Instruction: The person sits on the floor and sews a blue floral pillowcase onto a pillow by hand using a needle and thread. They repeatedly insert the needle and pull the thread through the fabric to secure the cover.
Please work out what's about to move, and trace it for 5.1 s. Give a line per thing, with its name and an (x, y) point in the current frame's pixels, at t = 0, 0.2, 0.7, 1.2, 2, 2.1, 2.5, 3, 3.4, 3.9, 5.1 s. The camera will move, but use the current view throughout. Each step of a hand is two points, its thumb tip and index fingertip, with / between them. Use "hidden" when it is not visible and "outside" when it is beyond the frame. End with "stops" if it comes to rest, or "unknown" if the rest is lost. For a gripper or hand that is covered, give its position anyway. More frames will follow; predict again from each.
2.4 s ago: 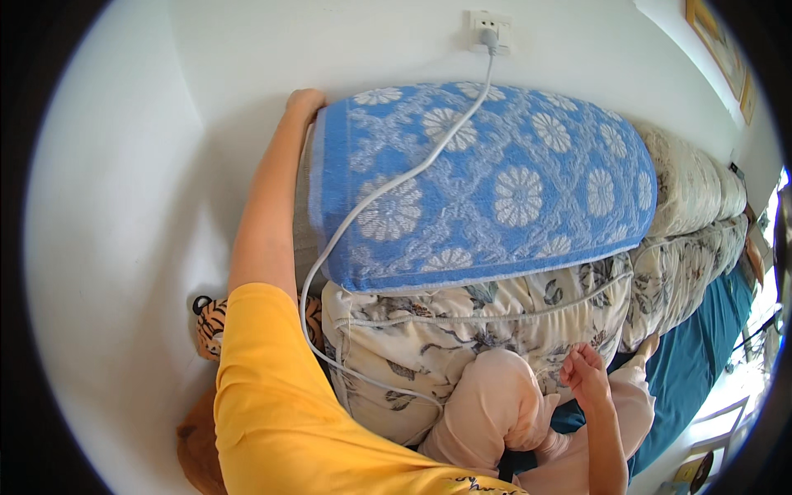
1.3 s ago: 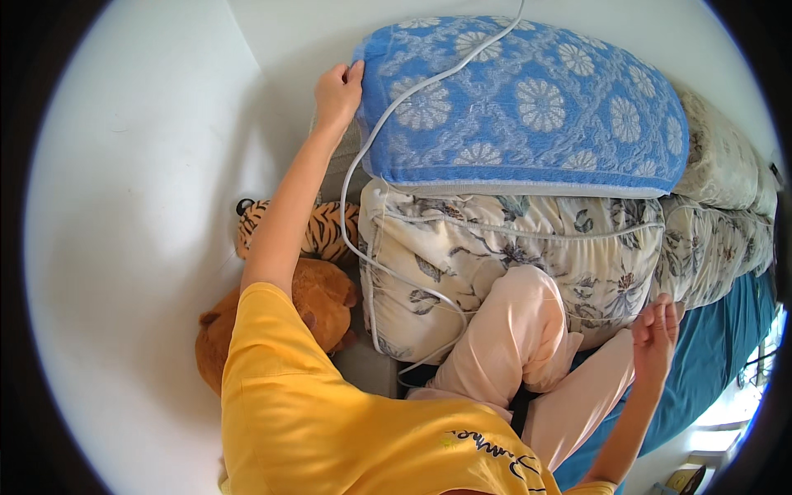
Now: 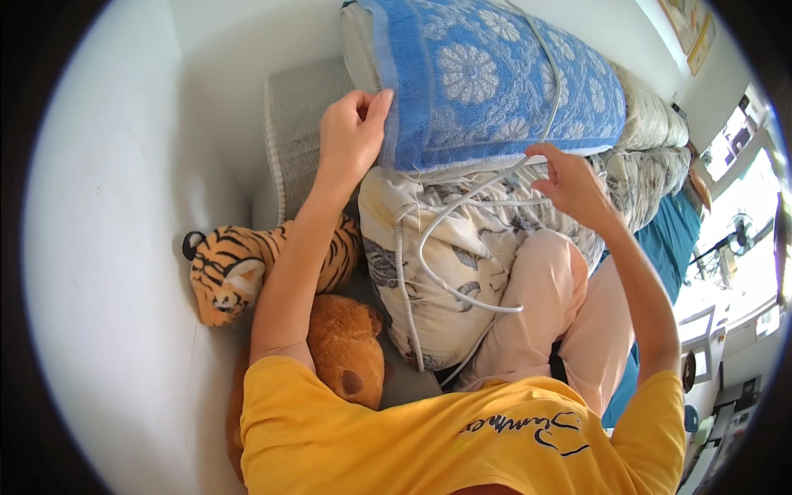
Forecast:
sewing needle with thread: (525, 153) (515, 171) (451, 193) (423, 192) (428, 168) (421, 167) (419, 158) (415, 162) (455, 191) (414, 173) (424, 159)
gray power cord: (505, 173) (444, 179) stops
left hand: (392, 100)/(383, 120) (405, 132)/(384, 138) (403, 165)/(390, 153) (400, 152)/(375, 142) (418, 143)/(390, 134) (418, 143)/(391, 135) (414, 140)/(393, 136) stops
right hand: (537, 178)/(533, 155) (536, 176)/(525, 175) (463, 186)/(456, 196) (429, 197)/(435, 197) (450, 161)/(433, 166) (442, 159)/(424, 164) (425, 162)/(417, 165) (414, 168)/(410, 170) (460, 188)/(457, 190) (419, 175)/(417, 175) (430, 166)/(430, 164)

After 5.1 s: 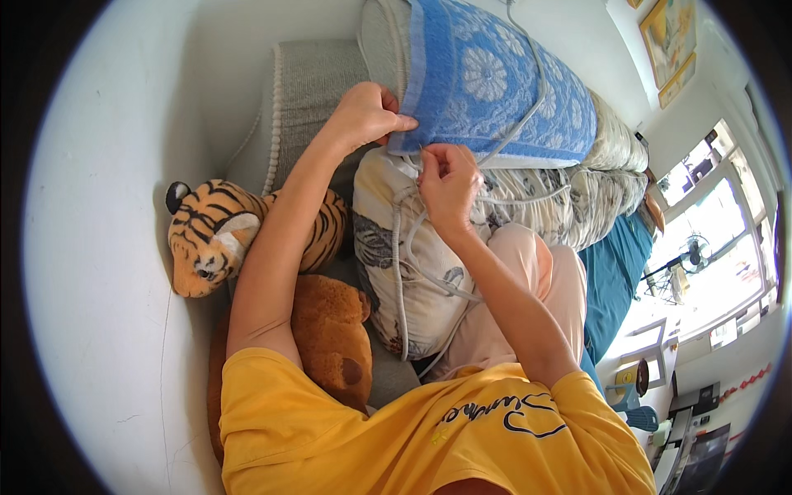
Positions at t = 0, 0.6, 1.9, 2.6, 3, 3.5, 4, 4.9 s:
sewing needle with thread: (422, 147) (422, 146) (424, 157) (425, 153) (425, 153) (423, 145) (413, 132) (416, 96)
right hand: (426, 155)/(427, 153) (427, 154)/(428, 155) (430, 163)/(433, 164) (432, 157)/(437, 156) (431, 156)/(435, 154) (429, 145)/(436, 143) (422, 141)/(425, 132) (424, 94)/(427, 96)

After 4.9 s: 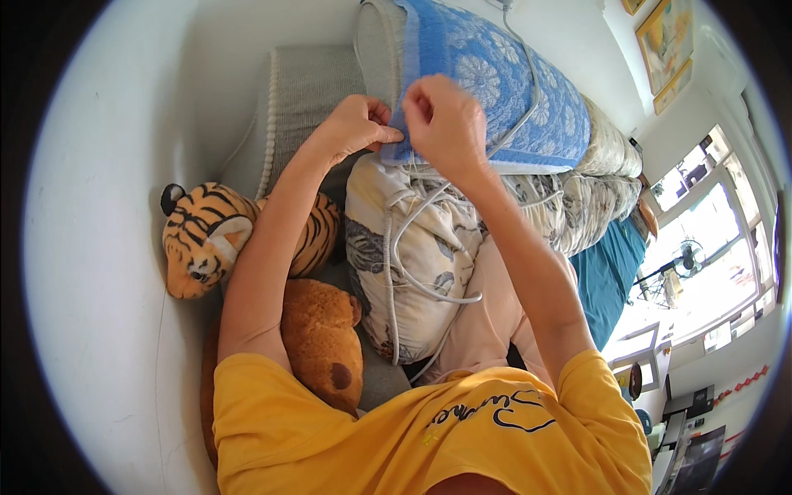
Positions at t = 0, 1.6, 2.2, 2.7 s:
sewing needle with thread: (406, 101) (412, 142) stops
left hand: (401, 136)/(392, 127) (415, 114)/(382, 99) stops
right hand: (414, 100)/(417, 101) (414, 144)/(413, 153) stops

